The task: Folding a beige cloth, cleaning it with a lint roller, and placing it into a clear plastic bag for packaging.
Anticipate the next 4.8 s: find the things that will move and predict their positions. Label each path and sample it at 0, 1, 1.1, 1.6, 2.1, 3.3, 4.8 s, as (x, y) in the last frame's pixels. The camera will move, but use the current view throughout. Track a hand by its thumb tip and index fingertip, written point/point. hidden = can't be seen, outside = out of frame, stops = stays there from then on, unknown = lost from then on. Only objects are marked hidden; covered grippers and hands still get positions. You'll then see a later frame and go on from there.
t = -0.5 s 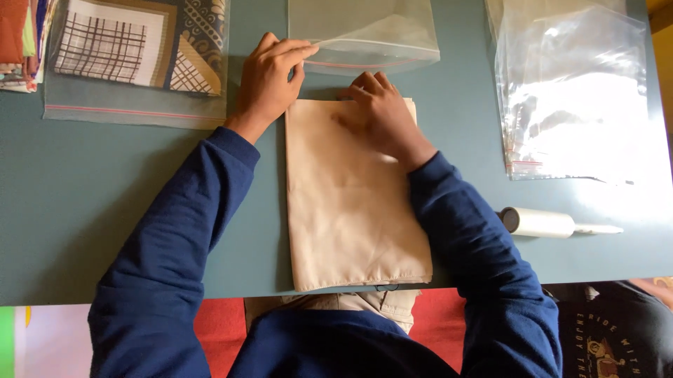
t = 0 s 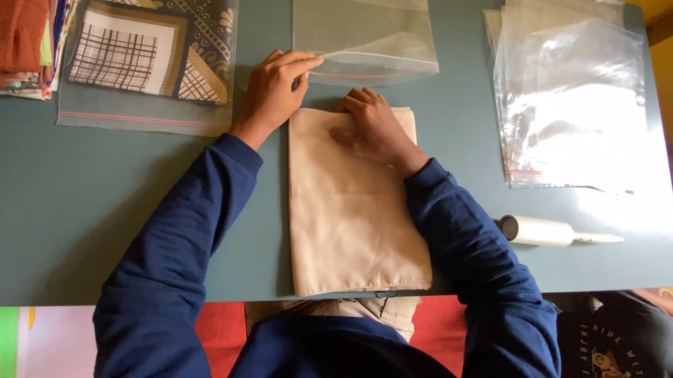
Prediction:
clear plastic bag: (364, 38) (351, 45) (348, 46) (327, 47) stops
left hand: (302, 72)/(322, 57) (291, 100)/(308, 85) (289, 105)/(307, 92) (289, 121)/(308, 103) (302, 123)/(304, 119) (337, 108)/(348, 108) (326, 107)/(350, 95)
right hand: (334, 134)/(340, 119) (318, 121)/(319, 110) (317, 123)/(319, 112) (313, 118)/(319, 108) (398, 119)/(417, 128) (401, 138)/(412, 130) (406, 131)/(392, 121)

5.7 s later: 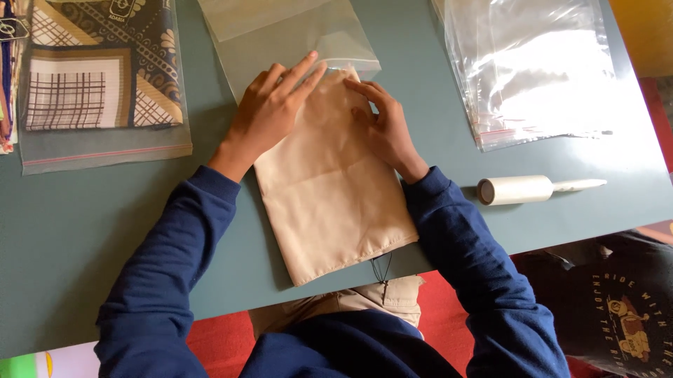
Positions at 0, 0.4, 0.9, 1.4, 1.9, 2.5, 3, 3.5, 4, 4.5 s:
clear plastic bag: (288, 45) (295, 47) (308, 52) (314, 60) (305, 69) (296, 69) (300, 69) (305, 54) (301, 52) (300, 58)
left hand: (286, 87)/(321, 66) (286, 85)/(328, 73) (289, 99)/(307, 97) (264, 119)/(264, 119) (274, 138)/(267, 154) (290, 100)/(276, 107) (281, 62)/(278, 26) unknown
right hand: (360, 112)/(343, 82) (363, 102)/(382, 93) (377, 98)/(399, 87) (377, 103)/(382, 88) (401, 110)/(392, 97) (386, 115)/(385, 102) (386, 114)/(381, 105) (383, 113)/(379, 102) (389, 118)/(382, 104) (379, 118)/(391, 114)

